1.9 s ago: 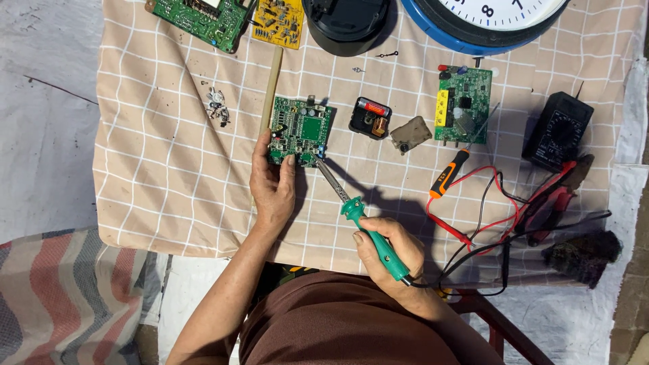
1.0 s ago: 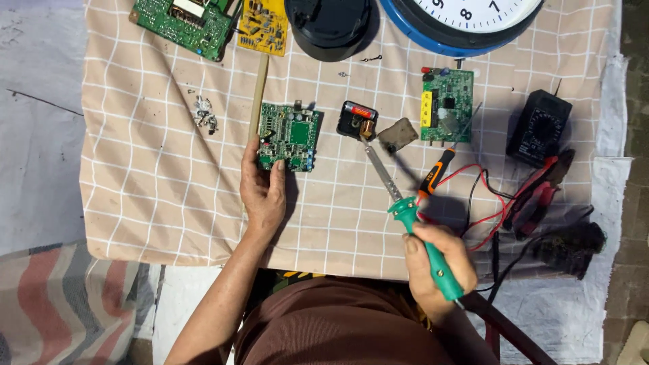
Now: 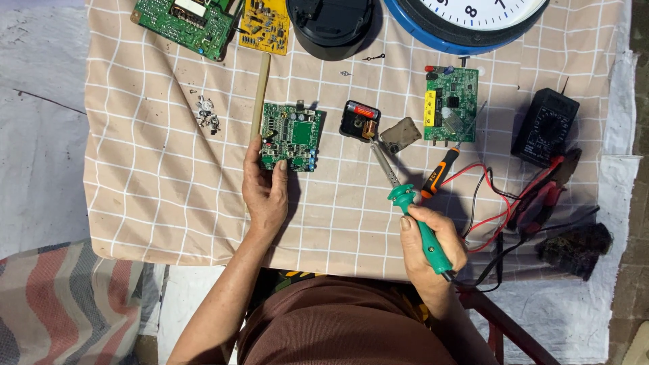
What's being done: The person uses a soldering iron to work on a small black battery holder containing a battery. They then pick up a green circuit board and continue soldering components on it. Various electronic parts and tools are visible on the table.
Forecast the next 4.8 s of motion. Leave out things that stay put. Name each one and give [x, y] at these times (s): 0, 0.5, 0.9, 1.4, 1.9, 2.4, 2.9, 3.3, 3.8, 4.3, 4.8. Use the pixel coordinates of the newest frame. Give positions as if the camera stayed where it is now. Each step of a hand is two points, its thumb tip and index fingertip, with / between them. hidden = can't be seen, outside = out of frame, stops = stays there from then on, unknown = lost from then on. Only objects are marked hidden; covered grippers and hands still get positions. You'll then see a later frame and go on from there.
green-handled soldering iron: [413, 212] [415, 214] [384, 227] [361, 226] [360, 227] [361, 227] [361, 225] [361, 225] [390, 225] [409, 188] [399, 184]
right hand: [408, 221]/[416, 213] [409, 223]/[418, 214] [385, 244]/[389, 231] [358, 241]/[362, 229] [357, 242]/[361, 228] [357, 241]/[362, 228] [357, 233]/[359, 221] [355, 240]/[362, 226] [387, 241]/[395, 228] [405, 190]/[412, 184] [395, 185]/[400, 178]

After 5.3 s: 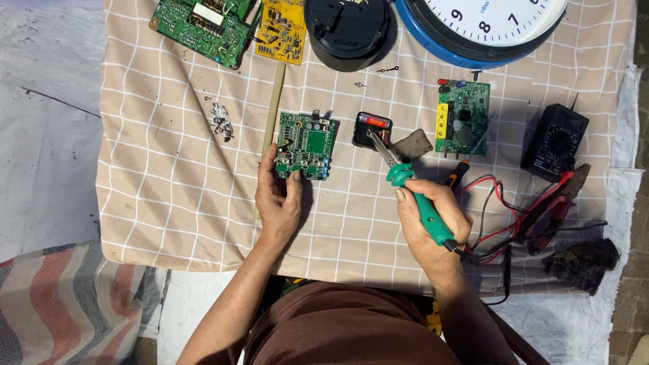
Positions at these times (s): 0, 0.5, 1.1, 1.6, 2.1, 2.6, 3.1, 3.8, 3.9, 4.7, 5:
green-handled soldering iron: [410, 190] [410, 190] [385, 232] [367, 230] [368, 230] [365, 230] [367, 231] [375, 232] [384, 231] [422, 211] [419, 204]
right hand: [404, 189]/[410, 184] [405, 189]/[412, 185] [382, 248]/[388, 234] [362, 242]/[367, 230] [361, 244]/[367, 231] [359, 243]/[365, 230] [360, 237]/[364, 226] [370, 236]/[372, 226] [378, 242]/[381, 231] [411, 220]/[420, 212] [410, 208]/[417, 198]

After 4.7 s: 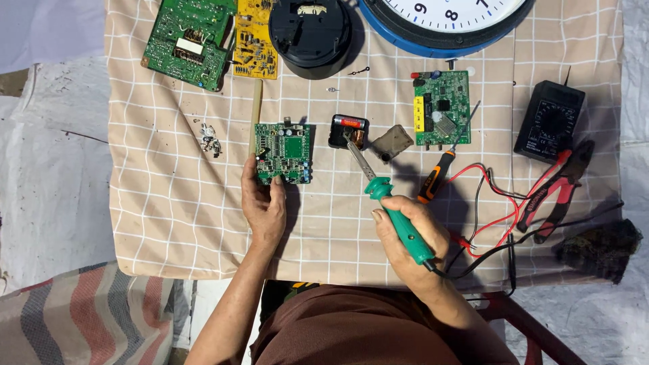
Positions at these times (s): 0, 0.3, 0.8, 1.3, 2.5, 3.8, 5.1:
green-handled soldering iron: [389, 203] [385, 196] [381, 188] [380, 186] [337, 227] [327, 232] [384, 240]
right hand: [381, 213]/[387, 204] [377, 200]/[382, 191] [371, 194]/[376, 186] [371, 192]/[375, 183] [329, 241]/[332, 229] [318, 246]/[323, 233] [375, 253]/[378, 240]

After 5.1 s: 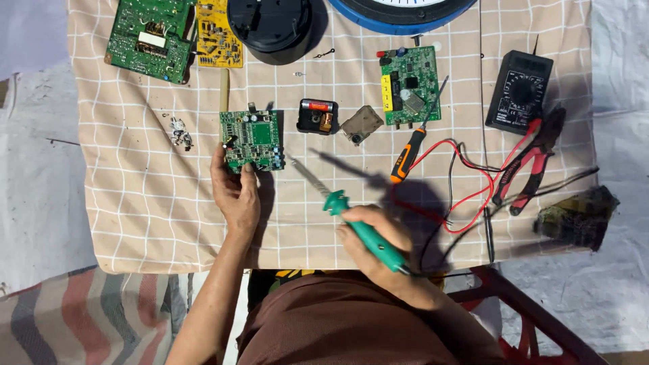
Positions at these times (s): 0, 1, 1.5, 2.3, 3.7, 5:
green-handled soldering iron: [350, 215] [375, 175] [362, 165] [330, 197] [311, 197] [336, 157]
right hand: [342, 229]/[344, 215] [369, 189]/[377, 173] [355, 178]/[363, 161] [326, 209]/[330, 197] [303, 211]/[301, 193] [326, 167]/[329, 151]

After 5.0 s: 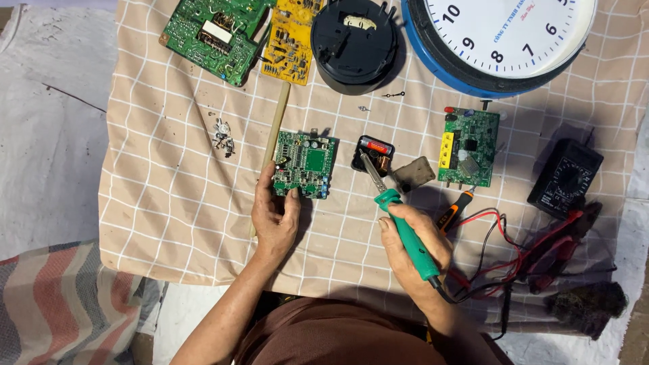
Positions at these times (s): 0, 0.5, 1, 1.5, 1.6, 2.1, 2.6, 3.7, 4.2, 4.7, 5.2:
green-handled soldering iron: [400, 218] [390, 251] [369, 248] [366, 248] [365, 248] [365, 253] [377, 257] [398, 219] [380, 254] [366, 252] [370, 253]
right hand: [385, 225]/[393, 210] [383, 261]/[389, 245] [360, 257]/[364, 243] [357, 255]/[361, 239] [355, 253]/[359, 241] [350, 246]/[357, 243] [360, 258]/[366, 247] [381, 211]/[384, 204] [365, 256]/[371, 247] [351, 256]/[356, 244] [357, 256]/[359, 246]

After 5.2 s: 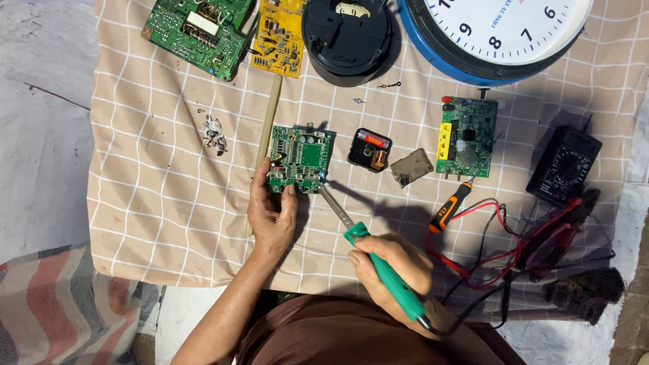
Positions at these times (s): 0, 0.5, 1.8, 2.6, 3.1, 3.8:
green-handled soldering iron: [370, 251] [417, 238] [446, 300] [458, 327] [465, 328] [564, 364]
small green circuit board with blue terminals: [300, 159] [301, 159] [297, 171] [184, 54] [203, 79] [243, 98]
left hand: [289, 187]/[265, 161] [289, 187]/[264, 162] [288, 186]/[267, 159] [171, 67]/[149, 53] [187, 95]/[151, 74] [460, 237]/[447, 207]
right hand: [357, 255]/[358, 245] [401, 235]/[409, 229] [442, 303]/[451, 291] [453, 331]/[461, 318] [460, 331]/[466, 320] outside/[568, 357]

